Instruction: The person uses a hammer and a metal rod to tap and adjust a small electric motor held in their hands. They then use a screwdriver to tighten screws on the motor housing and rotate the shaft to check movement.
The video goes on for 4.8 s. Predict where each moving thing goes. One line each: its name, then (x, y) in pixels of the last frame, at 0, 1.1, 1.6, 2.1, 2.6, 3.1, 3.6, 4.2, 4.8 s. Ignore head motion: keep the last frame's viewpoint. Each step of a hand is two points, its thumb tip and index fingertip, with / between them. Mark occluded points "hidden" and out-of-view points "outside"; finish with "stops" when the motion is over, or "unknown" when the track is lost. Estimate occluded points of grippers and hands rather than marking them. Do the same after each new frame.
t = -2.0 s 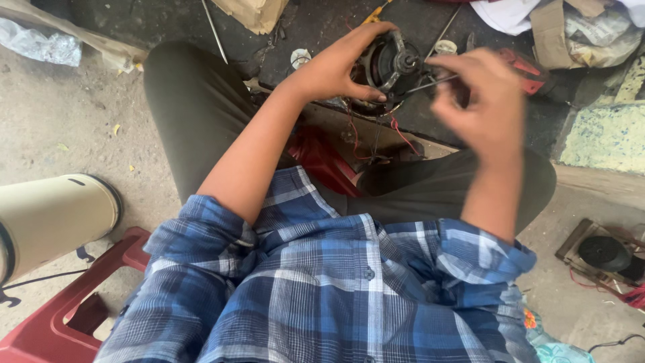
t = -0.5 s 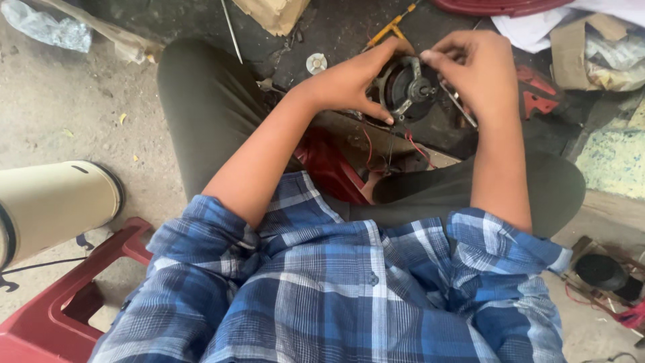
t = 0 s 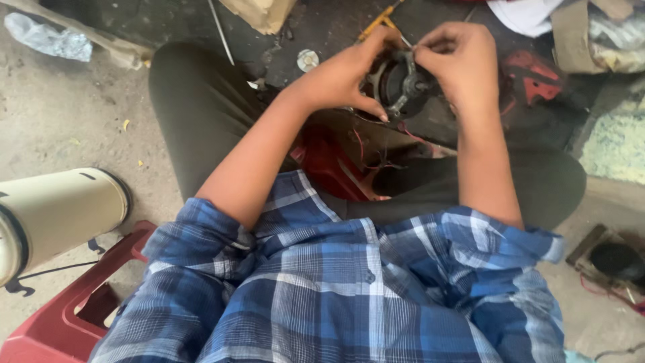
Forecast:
cream cup-shaped motor housing: (377, 95) (367, 87) (367, 87) (367, 87) (369, 88) (371, 87) (375, 87) stops
left hand: (386, 118)/(400, 38) (395, 81)/(393, 55) outside (368, 17)/outside (390, 105)/(407, 41) (388, 105)/(400, 49) (387, 106)/(402, 40) (391, 106)/(409, 49) (387, 114)/(409, 43)

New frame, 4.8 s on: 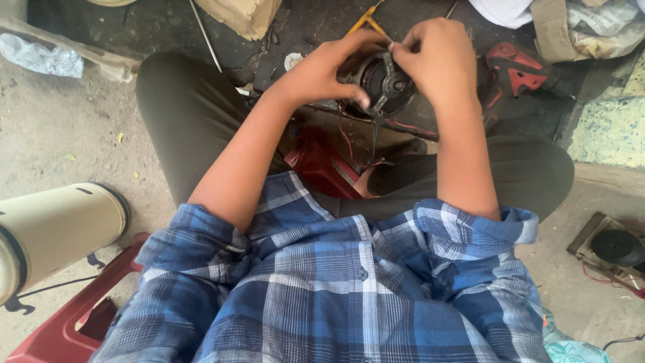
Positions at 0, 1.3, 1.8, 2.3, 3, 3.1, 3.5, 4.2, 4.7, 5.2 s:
right hand: (393, 47)/(407, 49) (393, 48)/(406, 48) (404, 52)/(408, 49) (402, 51)/(398, 39) (404, 44)/(407, 40) (404, 46)/(405, 40) (399, 47)/(404, 39) (404, 41)/(414, 37) (401, 49)/(411, 44) (401, 47)/(407, 45)

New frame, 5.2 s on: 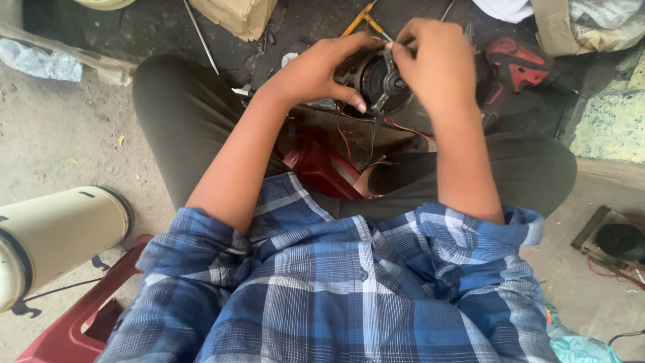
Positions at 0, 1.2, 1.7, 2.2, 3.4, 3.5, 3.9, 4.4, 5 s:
right hand: (397, 46)/(404, 44) (395, 45)/(399, 42) (404, 45)/(411, 43) (399, 61)/(399, 46) (400, 53)/(399, 42) (400, 52)/(399, 41) (399, 51)/(401, 40) (405, 49)/(409, 39) (406, 53)/(408, 42)

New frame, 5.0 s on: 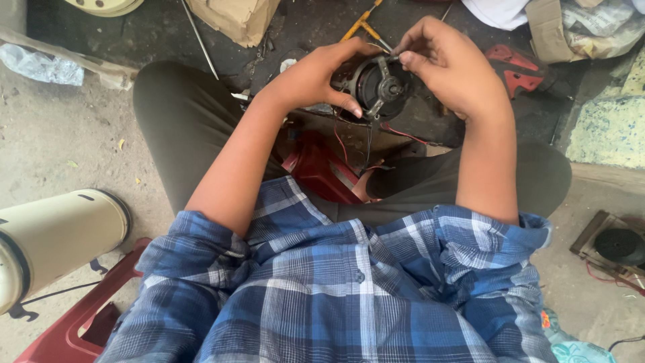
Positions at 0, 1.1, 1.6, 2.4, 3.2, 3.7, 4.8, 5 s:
small electric motor with shaft and wires: (373, 85) (375, 86) (377, 84) (375, 85) (379, 84) (382, 84) (394, 80) (396, 77)
cream cup-shaped motor housing: (349, 85) (351, 84) (352, 83) (351, 85) (360, 88) (358, 92) (369, 96) (373, 91)
metal motor end bracket: (389, 89) (391, 88) (393, 88) (391, 89) (394, 84) (400, 81) (505, 66) (484, 66)
long thin metal bolt: (393, 57) (392, 54) (387, 68) hidden (569, 130) stops
left hand: (362, 117)/(380, 52) (362, 116)/(380, 52) (364, 116)/(381, 52) (361, 117)/(378, 51) (363, 125)/(387, 42) (372, 124)/(386, 44) (389, 117)/(392, 46) (397, 108)/(393, 44)
right hand: (401, 59)/(402, 49) (398, 56)/(389, 49) (395, 70)/(392, 60) (409, 85)/(401, 72) (553, 131)/(556, 118) (579, 114)/(584, 103) (497, 53)/(512, 43) (465, 66)/(491, 42)

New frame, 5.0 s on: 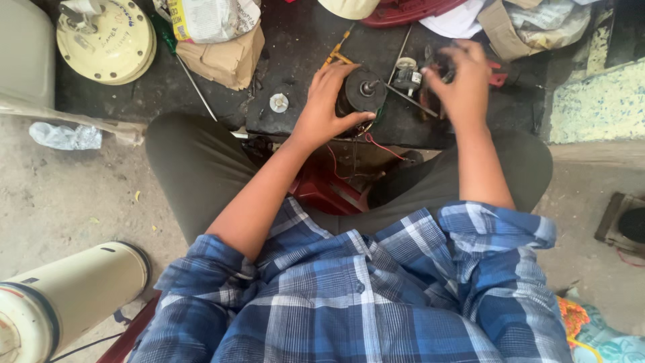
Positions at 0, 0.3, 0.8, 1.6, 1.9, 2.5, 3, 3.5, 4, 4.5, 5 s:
small electric motor with shaft and wires: (364, 91) (349, 89) (339, 88) (344, 90) (344, 90) (344, 90) (347, 87) (355, 91) (350, 92) (353, 87) (380, 85)
cream cup-shaped motor housing: (346, 106) (351, 121) (351, 121) (345, 123) (345, 123) (349, 120) (356, 116) (337, 113) (336, 114) (335, 106) (332, 86)
metal motor end bracket: (443, 71) (425, 74) (428, 73) (433, 72) stops
left hand: (370, 117)/(356, 65) (358, 105)/(338, 58) (345, 94)/(332, 53) (356, 115)/(338, 62) (356, 115)/(338, 65) (362, 111)/(335, 67) (364, 108)/(336, 61) (352, 122)/(343, 65) (348, 123)/(342, 68) (352, 120)/(343, 66) (348, 131)/(331, 57)
right hand: (426, 73)/(443, 50) (398, 90)/(416, 50) (395, 86)/(404, 56) (347, 122)/(361, 57) (347, 122)/(357, 63) (351, 120)/(359, 64) (349, 118)/(361, 64) (340, 117)/(359, 62) (339, 109)/(355, 66) (338, 101)/(361, 66) (373, 92)/(395, 67)

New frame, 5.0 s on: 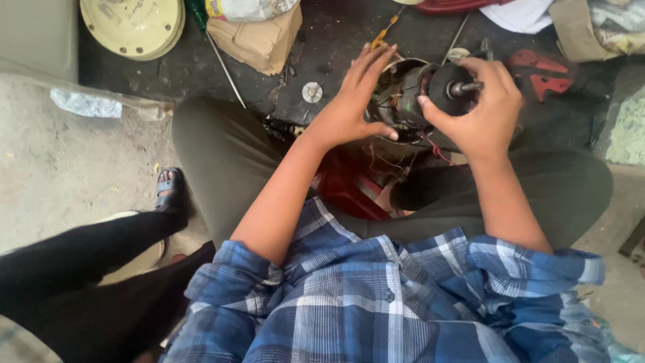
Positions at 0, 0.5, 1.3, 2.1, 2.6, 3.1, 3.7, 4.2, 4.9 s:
small electric motor with shaft and wires: (439, 94) (444, 95) (478, 81) (442, 101) (449, 102) (438, 95) (388, 85) (388, 86) (376, 90)
cream cup-shaped motor housing: (395, 101) (382, 114) (369, 109) (352, 130) (352, 130) (352, 130) (343, 141) (379, 138) (410, 147)
left hand: (392, 138)/(387, 56) (384, 88)/(390, 86) (351, 77)/(359, 88) (386, 105)/(391, 86) (393, 106)/(395, 91) (346, 76)/(340, 44) (337, 61)/(354, 55) (357, 71)/(362, 57) (382, 120)/(376, 49)
right hand: (429, 100)/(461, 74) (447, 98)/(477, 75) (513, 81)/(537, 61) (484, 104)/(469, 86) (501, 96)/(494, 95) (478, 77)/(485, 75) (378, 78)/(417, 53) (394, 72)/(416, 37) (407, 89)/(400, 58)

